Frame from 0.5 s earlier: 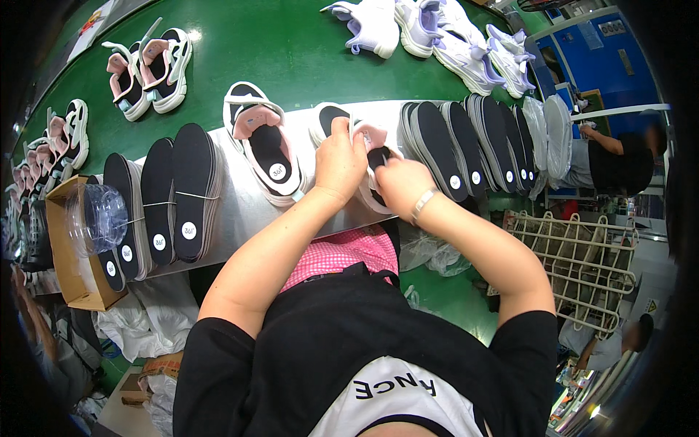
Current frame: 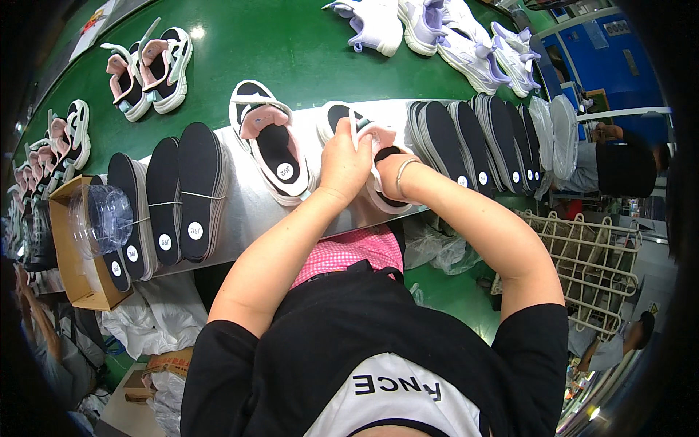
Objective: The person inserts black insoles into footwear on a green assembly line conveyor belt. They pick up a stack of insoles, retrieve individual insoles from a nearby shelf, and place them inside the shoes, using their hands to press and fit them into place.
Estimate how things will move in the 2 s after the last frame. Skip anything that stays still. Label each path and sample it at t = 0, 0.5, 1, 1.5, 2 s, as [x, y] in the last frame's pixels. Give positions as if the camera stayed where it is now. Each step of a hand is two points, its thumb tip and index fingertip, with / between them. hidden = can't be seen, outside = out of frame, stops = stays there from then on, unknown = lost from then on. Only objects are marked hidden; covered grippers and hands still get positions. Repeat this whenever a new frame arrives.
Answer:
black, white and pink sneaker: [363, 153] [369, 153] [369, 164] [371, 151] [345, 136]
black, white and pink sneaker: [269, 142] [269, 142] [269, 142] [269, 142] [275, 99]
black insole: [383, 160] [390, 162] [387, 177] [388, 163] [346, 147]
left hand: [368, 135]/[355, 125] [372, 133]/[359, 121] [351, 154]/[338, 138] [364, 158]/[339, 117] [315, 117]/[331, 74]
right hand: [389, 184]/[391, 183] [404, 200]/[405, 190] [433, 173]/[427, 156] [389, 203]/[389, 194] [358, 211]/[358, 189]

